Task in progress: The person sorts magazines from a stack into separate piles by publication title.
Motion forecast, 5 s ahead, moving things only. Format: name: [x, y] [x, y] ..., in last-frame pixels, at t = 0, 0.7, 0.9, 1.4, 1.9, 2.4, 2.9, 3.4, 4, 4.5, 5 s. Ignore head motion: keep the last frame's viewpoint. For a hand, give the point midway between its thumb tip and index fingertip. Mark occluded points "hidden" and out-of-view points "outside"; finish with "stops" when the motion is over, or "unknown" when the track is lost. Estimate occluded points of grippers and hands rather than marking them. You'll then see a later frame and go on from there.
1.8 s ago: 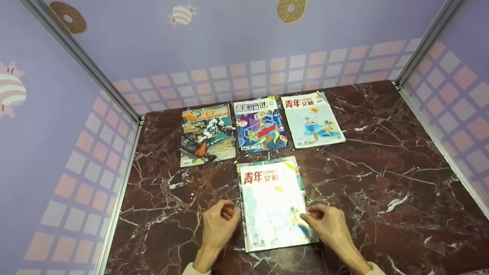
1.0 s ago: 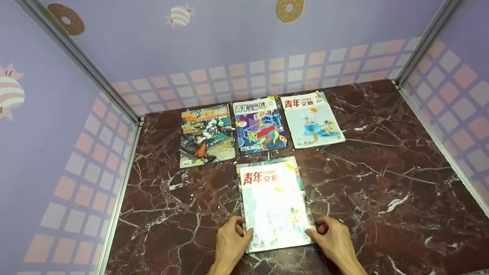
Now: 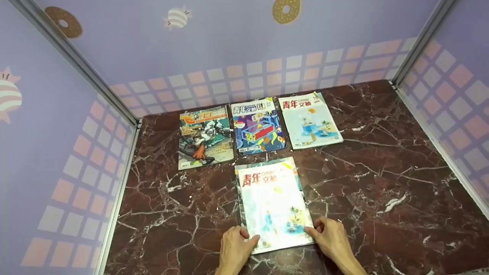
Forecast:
white magazine with red title and popsicle cover: [275, 205] [277, 205] [280, 204] [285, 201] [283, 194] [283, 186] [290, 164] [295, 149] [302, 133] [306, 125] [308, 122]
left hand: [251, 233] [256, 235] [259, 233] [264, 224] [261, 219] [259, 210] [266, 187] [272, 170] [284, 153] [291, 148] [291, 141]
right hand: [305, 225] [310, 225] [311, 225] [312, 224] [311, 219] [308, 215] [313, 195] [317, 177] [325, 155] [330, 142] [330, 138]

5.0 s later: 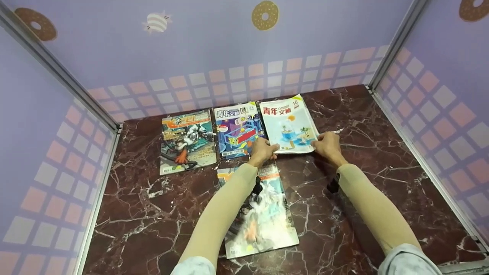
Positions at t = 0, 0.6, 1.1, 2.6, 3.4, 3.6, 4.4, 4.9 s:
left hand: [273, 144] [276, 143] [275, 145] [260, 166] [212, 208] [213, 215] [229, 246] [229, 248]
right hand: [310, 141] [313, 137] [314, 136] [306, 151] [295, 197] [291, 206] [286, 226] [284, 228]

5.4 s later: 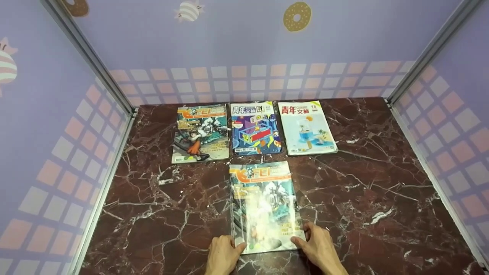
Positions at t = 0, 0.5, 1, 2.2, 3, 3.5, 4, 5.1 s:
teal comic magazine with orange title: [265, 205] [266, 205] [269, 203] [262, 188] [250, 174] [237, 163] [226, 155] [204, 136]
left hand: [238, 245] [243, 245] [244, 242] [236, 223] [224, 209] [213, 197] [202, 185] [182, 161]
right hand: [293, 231] [297, 231] [300, 229] [292, 212] [278, 195] [267, 184] [253, 172] [231, 151]

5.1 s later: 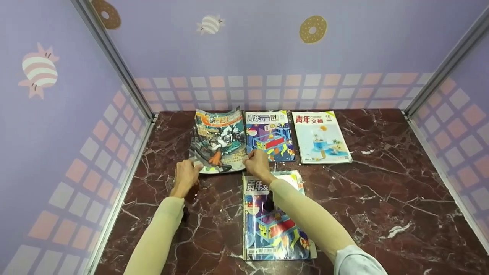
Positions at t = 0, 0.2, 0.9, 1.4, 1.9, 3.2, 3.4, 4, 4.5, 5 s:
purple magazine with colorful illustrated cover: [276, 216] [276, 216] [276, 216] [276, 216] [276, 216] [276, 216] [276, 216] [295, 199] [292, 203] [294, 205]
left hand: [198, 165] [196, 163] [191, 159] [189, 159] [189, 162] [227, 201] [230, 208] [245, 237] [248, 244] [250, 248]
right hand: [245, 158] [245, 157] [240, 155] [238, 156] [240, 156] [293, 191] [297, 198] [305, 227] [305, 239] [305, 240]

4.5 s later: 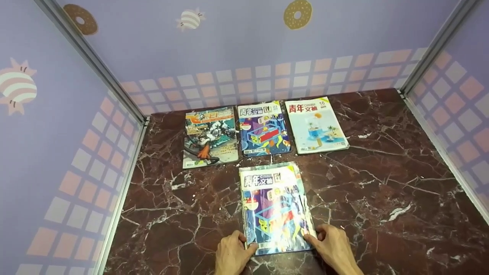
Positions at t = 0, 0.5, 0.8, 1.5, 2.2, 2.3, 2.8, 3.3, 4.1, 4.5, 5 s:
purple magazine with colorful illustrated cover: [275, 208] [276, 208] [279, 213] [286, 214] [292, 212] [292, 210] [283, 195] [277, 177] [272, 155] [267, 145] [265, 135]
left hand: [249, 240] [252, 244] [260, 250] [271, 252] [271, 247] [271, 246] [264, 231] [258, 213] [253, 188] [249, 174] [247, 161]
right hand: [306, 230] [306, 231] [307, 232] [317, 230] [321, 228] [321, 227] [314, 211] [307, 195] [298, 171] [292, 159] [288, 148]

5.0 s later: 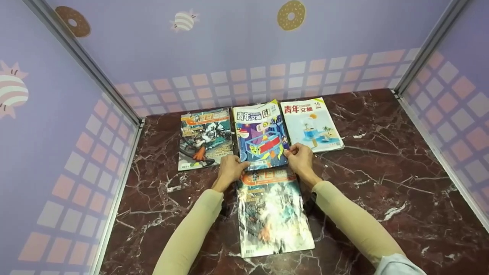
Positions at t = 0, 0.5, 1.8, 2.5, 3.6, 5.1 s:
left hand: [242, 162] [242, 155] [243, 152] [240, 150] [238, 170] [241, 229]
right hand: [284, 149] [280, 142] [281, 140] [280, 140] [291, 161] [301, 228]

